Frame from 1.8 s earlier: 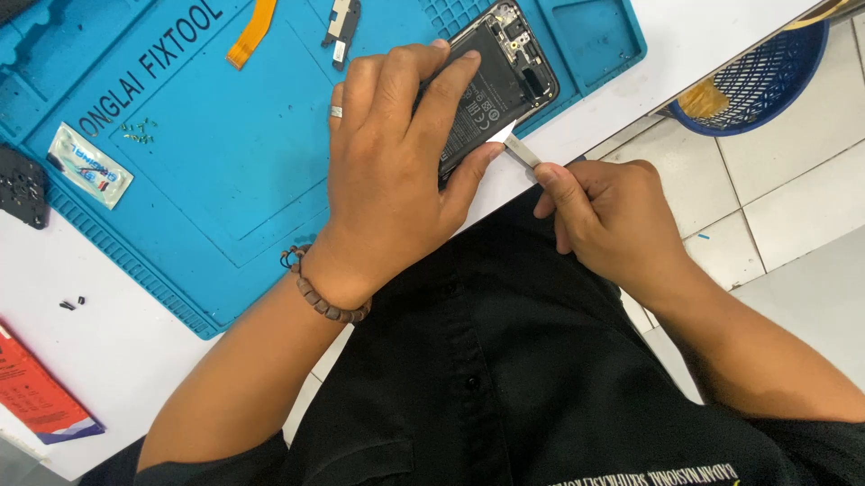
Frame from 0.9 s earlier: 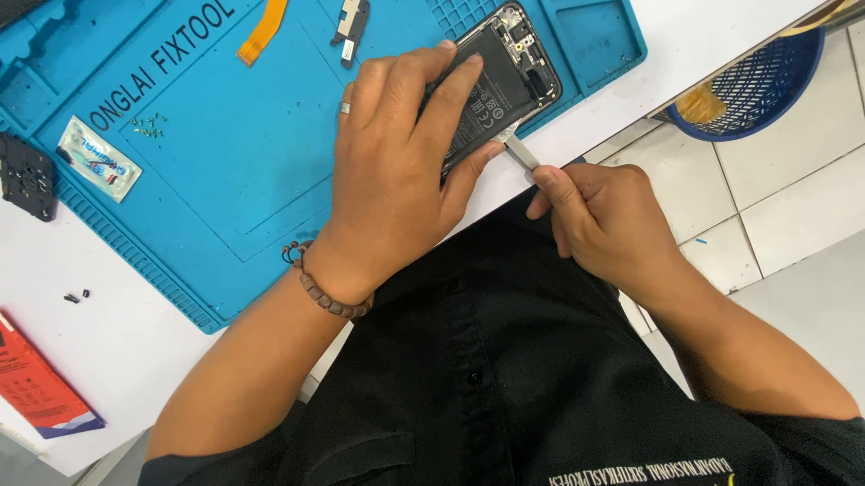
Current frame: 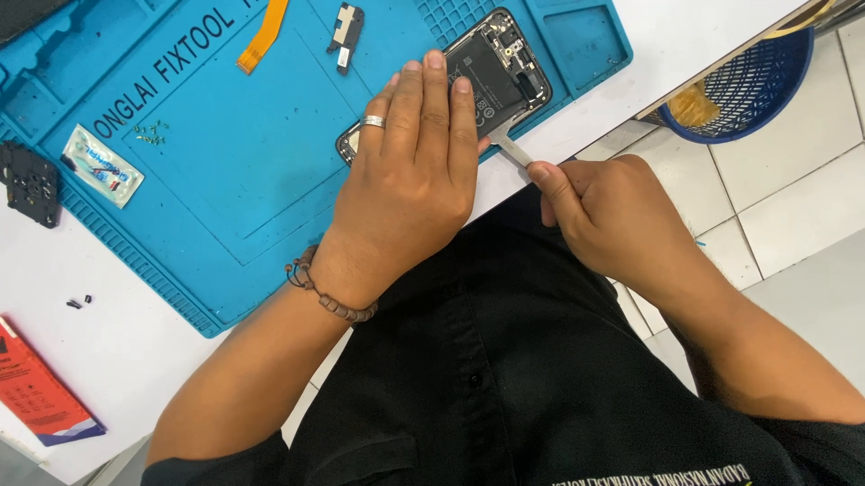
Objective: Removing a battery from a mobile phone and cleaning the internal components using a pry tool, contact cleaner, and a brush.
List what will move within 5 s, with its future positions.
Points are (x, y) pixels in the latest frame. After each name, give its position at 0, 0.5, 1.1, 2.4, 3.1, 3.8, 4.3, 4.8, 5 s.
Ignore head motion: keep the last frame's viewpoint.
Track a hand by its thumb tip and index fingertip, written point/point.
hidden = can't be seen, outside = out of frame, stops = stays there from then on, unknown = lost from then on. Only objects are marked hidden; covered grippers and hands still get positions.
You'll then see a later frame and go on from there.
black phone battery: (481, 88) (480, 84) (476, 80) (471, 74) (470, 72) (466, 68) (462, 61) (347, 47) (289, 53)
opened mobile phone: (478, 97) (479, 97) (477, 100) (438, 124) stops
left hand: (490, 132)/(464, 82) (488, 129)/(460, 84) (486, 122)/(456, 84) (474, 106)/(452, 83) (461, 95)/(444, 91) (452, 83)/(438, 86) (444, 80)/(430, 84) (282, 23)/(289, 95) (217, 34)/(254, 58)
right hand: (537, 169)/(549, 226) (537, 168)/(553, 225) (538, 169)/(560, 225) (535, 169)/(565, 224) (534, 170)/(565, 223) (531, 172)/(568, 224) (529, 172)/(563, 224) (546, 167)/(558, 224) (550, 159)/(563, 212)

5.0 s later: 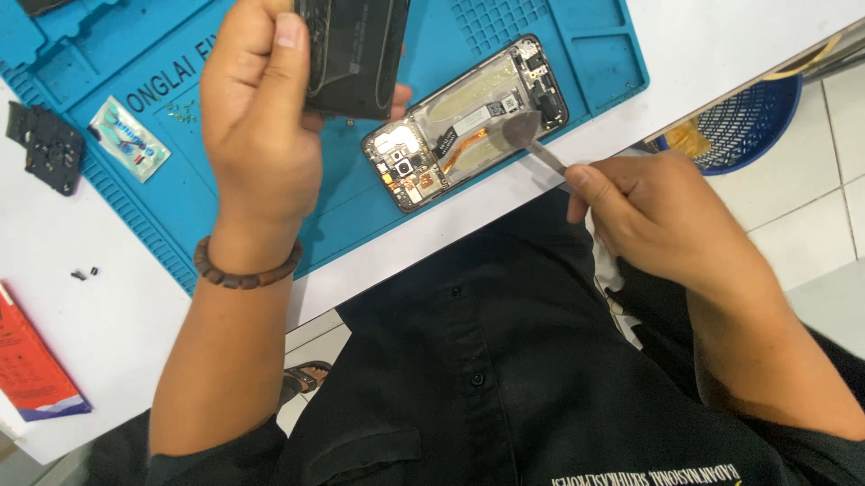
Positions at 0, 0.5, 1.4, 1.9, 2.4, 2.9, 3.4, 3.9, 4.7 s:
black phone battery: (351, 47) (261, 91) (238, 77) (268, 100) (226, 96) (186, 120) (248, 137) (283, 148) (265, 307)
metal pry tool: (556, 163) (502, 27) outside (506, 6) (523, 6) stops
opened mobile phone: (465, 124) (465, 124) (465, 124) (465, 124) (460, 140) (471, 136) outside outside outside
blue silicone repair mat: (324, 94) (324, 94) (324, 94) (324, 94) (324, 94) (324, 94) (324, 94) (324, 94) (307, 78)
left hand: (293, 22)/(317, 49) (298, 102)/(264, 79) (272, 92)/(241, 65) (314, 107)/(272, 91) (271, 100)/(239, 69) (237, 105)/(209, 77) (284, 134)/(256, 89) (294, 128)/(271, 78) (317, 293)/(260, 273)
right hand: (569, 171)/(576, 223) (504, 41)/(573, 64) outside/(560, 9) (524, 2)/outside (489, 181)/(441, 78) (486, 186)/(452, 87) outside outside (515, 162)/(536, 103)

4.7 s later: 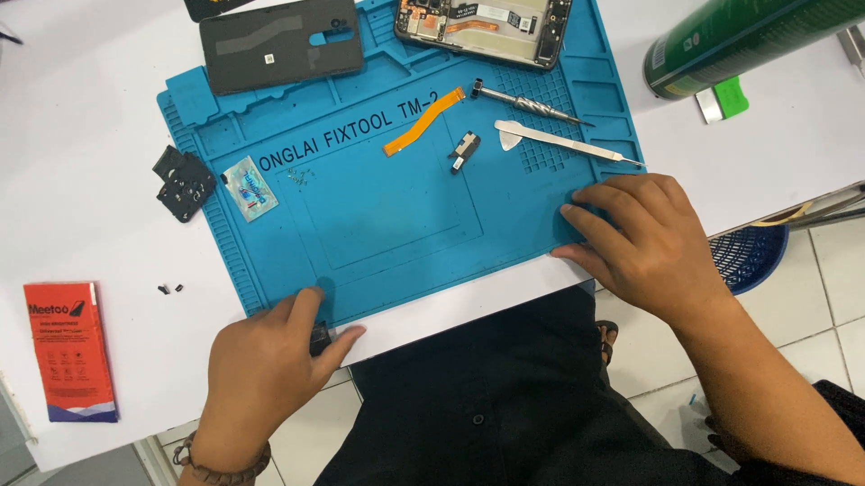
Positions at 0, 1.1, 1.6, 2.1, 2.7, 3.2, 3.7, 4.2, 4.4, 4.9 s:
black phone battery: (319, 337) (330, 346) (511, 339) (600, 324) (667, 374) (610, 303) (602, 306) (597, 270) stops
blue silicone repair mat: (399, 165) (409, 175) (408, 186) stops
green contact cleaner spray can: (743, 34) (743, 34) (775, 125) (799, 196) (720, 239) (679, 246) (635, 247) (566, 296) (571, 301) (577, 303)
left hand: (360, 334)/(316, 308) (348, 315)/(313, 303) (494, 320)/(503, 307) (570, 302)/(604, 302) (606, 419)/(643, 399) (598, 360)/(623, 349) (600, 381)/(614, 364) (628, 397)/(642, 373) (616, 373)/(630, 354) (669, 336)/(610, 331)
right hand: (549, 251)/(571, 211) (556, 254)/(579, 232) unknown

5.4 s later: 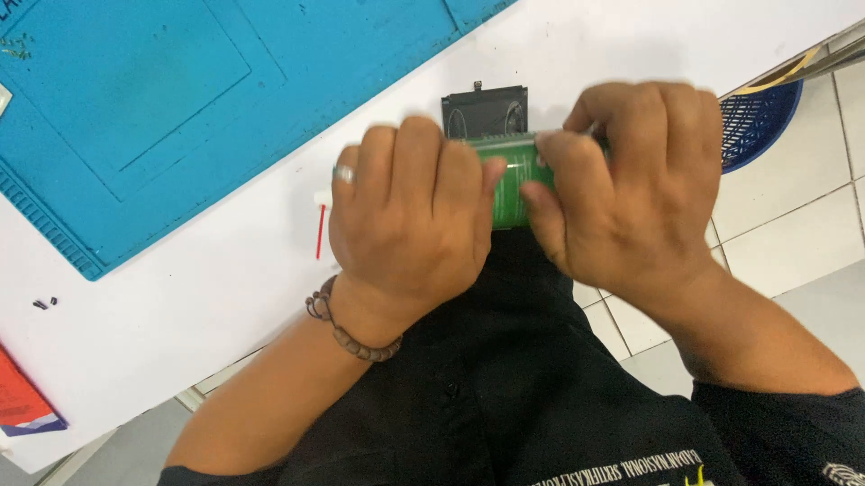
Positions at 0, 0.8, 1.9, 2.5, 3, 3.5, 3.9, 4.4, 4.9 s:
black phone battery: (485, 116) (485, 116) (485, 116) (485, 116) (485, 116) (485, 116) (485, 116) (485, 116) (520, 149)
green contact cleaner spray can: (506, 182) (504, 122) (502, 181) (497, 176) (502, 111) (502, 106) (500, 191) (516, 166) (827, 78)
left hand: (498, 168)/(450, 188) (487, 26)/(435, 87) (515, 219)/(463, 191) (509, 218)/(469, 187) (484, 20)/(432, 74) (485, 10)/(424, 75) (511, 235)/(471, 204) (458, 382)/(464, 374) (454, 151)/(515, 141)
right hand: (532, 189)/(558, 141) (536, 30)/(588, 61) (563, 208)/(571, 165) (569, 206)/(568, 164) (542, 35)/(581, 48) (540, 20)/(586, 51) (567, 229)/(575, 183) (513, 225)/(593, 111) (837, 189)/(787, 69)

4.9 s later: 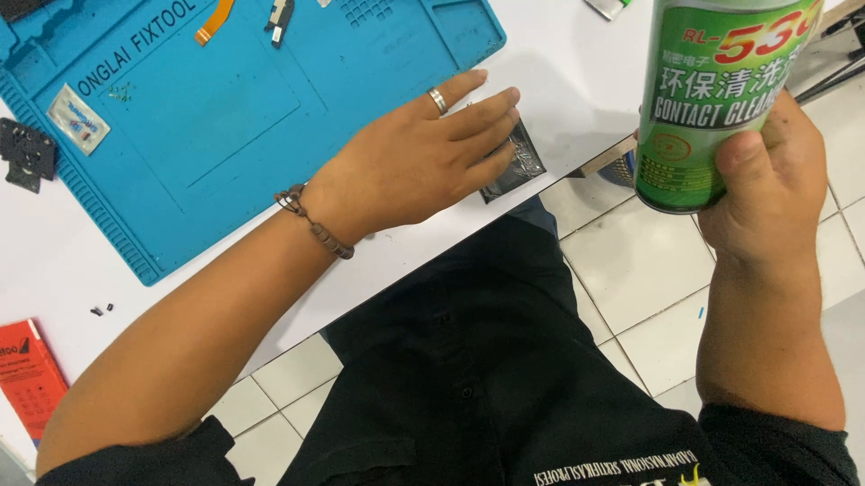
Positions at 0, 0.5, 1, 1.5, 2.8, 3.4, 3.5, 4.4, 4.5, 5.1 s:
black phone battery: (514, 162) (525, 161) (486, 167) (479, 201) (486, 213) (486, 213) (486, 213) (414, 188) (402, 163) (402, 163)
green contact cleaner spray can: (723, 74) (739, 71) (621, 87) (508, 144) (511, 146) (489, 177) (496, 147) (495, 114) (483, 131) (416, 190)
left hand: (460, 159)/(508, 146) (499, 163)/(494, 154) (454, 156)/(430, 180) (472, 217)/(448, 214) (487, 123)/(453, 137) (480, 260)/(468, 239) (497, 269)/(468, 236) (404, 234)/(390, 189) (363, 261)/(361, 238) (384, 194)/(372, 201)
right hand: (739, 142)/(703, 77) (766, 135)/(717, 82) (642, 146)/(668, 75) (520, 207)/(563, 114) (544, 151)/(546, 122) (499, 219)/(551, 160) (510, 211)/(574, 126) (524, 190)/(571, 87) (512, 199)/(549, 97) (428, 227)/(442, 155)

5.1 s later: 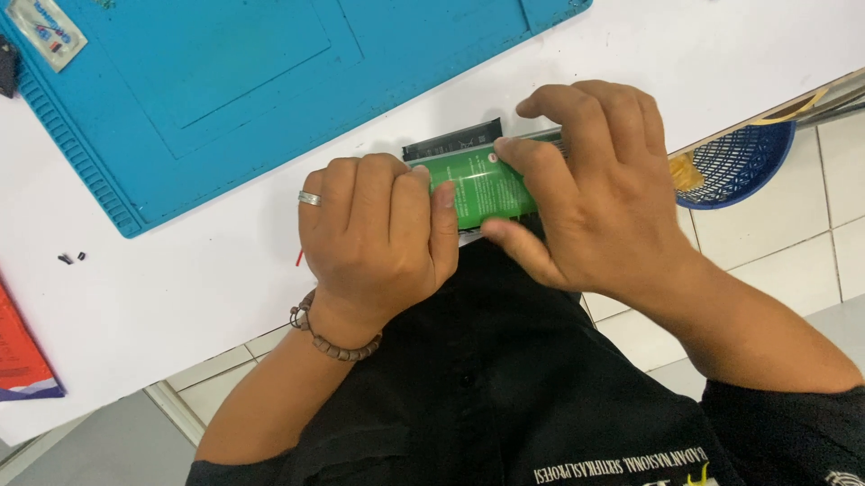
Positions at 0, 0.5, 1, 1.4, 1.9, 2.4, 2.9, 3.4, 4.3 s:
black phone battery: (453, 144) (453, 144) (453, 144) (453, 144) (453, 144) (453, 144) (460, 179) (467, 214) (467, 214)
green contact cleaner spray can: (476, 185) (468, 153) (468, 148) (477, 199) (474, 189) (480, 205) (598, 87) (509, 151) (488, 159)
left hand: (440, 186)/(417, 189) (431, 107)/(400, 131) (425, 74)/(393, 130) (456, 222)/(428, 203) (446, 178)/(409, 192) (474, 340)/(479, 348) (457, 214)/(434, 155) (481, 270)/(442, 227) (463, 75)/(414, 135)
right hand: (487, 232)/(509, 144) (494, 92)/(531, 113) (499, 78)/(538, 106) (526, 223)/(528, 175) (515, 189)/(517, 147) (493, 238)/(548, 175) (610, 183)/(698, 90) (534, 229)/(597, 119) (516, 116)/(524, 121)

